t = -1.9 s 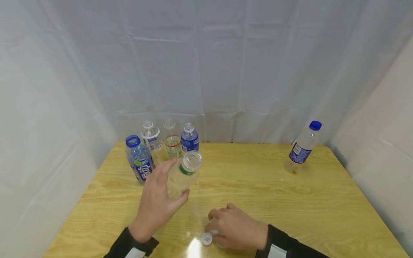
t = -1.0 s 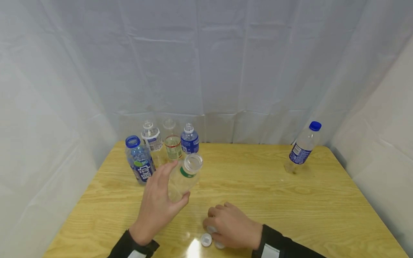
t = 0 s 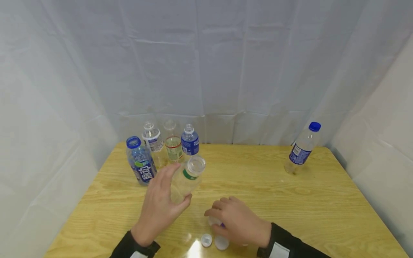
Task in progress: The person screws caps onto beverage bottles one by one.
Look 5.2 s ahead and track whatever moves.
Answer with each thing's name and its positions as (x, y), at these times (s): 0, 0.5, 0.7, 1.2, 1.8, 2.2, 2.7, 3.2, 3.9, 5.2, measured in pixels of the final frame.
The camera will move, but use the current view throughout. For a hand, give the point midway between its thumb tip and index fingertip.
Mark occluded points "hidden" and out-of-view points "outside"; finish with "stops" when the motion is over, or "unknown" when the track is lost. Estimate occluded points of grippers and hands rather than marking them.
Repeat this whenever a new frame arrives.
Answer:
clear bottle with green neck band: (184, 182) (189, 183) (191, 184) (194, 186) (197, 188) (199, 189) (202, 190) (200, 190) (201, 190) (202, 192)
white bottle cap: (214, 221) (221, 212) (225, 207) (229, 197) (233, 177) (226, 171) (219, 170) (220, 171) (220, 176) (225, 178)
left hand: (181, 178) (185, 180) (187, 181) (189, 183) (192, 185) (194, 186) (196, 188) stops
right hand: (203, 218) (208, 209) (212, 205) (217, 197) (221, 176) (216, 170) (212, 171) (211, 171) (207, 175) (210, 175)

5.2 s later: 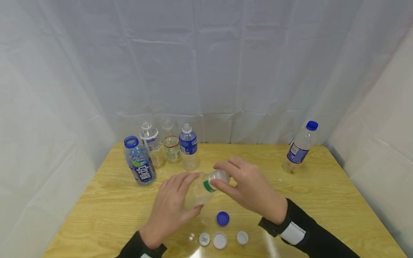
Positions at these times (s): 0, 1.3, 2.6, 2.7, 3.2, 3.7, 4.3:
clear bottle with green neck band: (200, 191) (200, 192) (201, 192) (201, 192) (201, 192) (200, 190) (215, 181)
white bottle cap: (222, 177) (223, 179) (224, 182) (224, 182) (225, 181) (224, 178) (237, 158)
right hand: (207, 175) (214, 181) (214, 183) (214, 183) (213, 181) (212, 176) (224, 158)

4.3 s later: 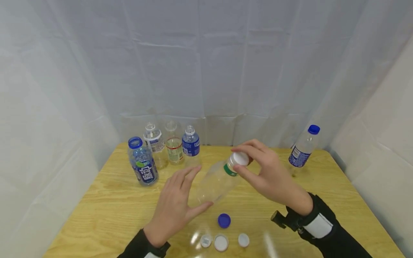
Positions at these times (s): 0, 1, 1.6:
clear bottle with green neck band: (218, 182) (269, 147) (275, 146)
white bottle cap: (240, 159) (280, 118) (286, 117)
left hand: (201, 183) (194, 188) (194, 189)
right hand: (227, 159) (267, 117) (272, 116)

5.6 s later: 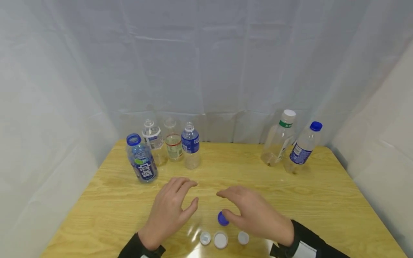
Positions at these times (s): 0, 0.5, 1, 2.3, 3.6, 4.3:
blue-tinted wide-mouth bottle: (142, 158) (142, 158) (142, 158) (142, 159) (144, 157) (161, 163)
left hand: (192, 189) (175, 179) (139, 163) (136, 155) (141, 155) (158, 162)
right hand: (214, 200) (215, 202) (217, 203) (220, 206) stops

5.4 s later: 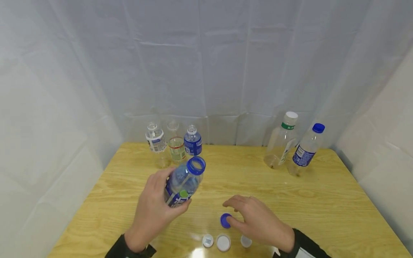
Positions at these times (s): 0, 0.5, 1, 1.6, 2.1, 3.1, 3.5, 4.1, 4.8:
blue-tinted wide-mouth bottle: (183, 183) (187, 188) (188, 190) (191, 191) (195, 194) (199, 199) (200, 200) (200, 200) (202, 205)
large blue bottle cap: (226, 220) (226, 220) (226, 220) (226, 221) (229, 212) (231, 178) (226, 181) (221, 186) (223, 195)
left hand: (179, 183) (181, 187) (183, 190) (185, 190) (188, 194) (192, 198) (193, 199) (193, 200) (196, 203)
right hand: (219, 209) (216, 213) (213, 217) (215, 220) (216, 211) (223, 179) (220, 185) (212, 184) (216, 196)

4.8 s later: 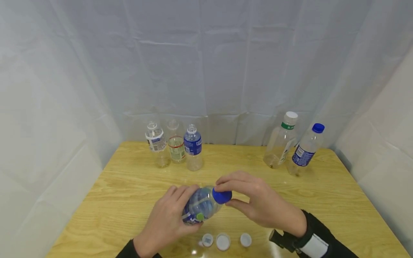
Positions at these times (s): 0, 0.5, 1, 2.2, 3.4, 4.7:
blue-tinted wide-mouth bottle: (202, 205) (205, 204) (204, 207) (207, 209) (207, 214) (210, 207)
large blue bottle cap: (223, 195) (227, 192) (227, 196) (231, 196) (231, 201) (233, 194)
left hand: (196, 203) (198, 202) (199, 204) (201, 207) (205, 212) (205, 205)

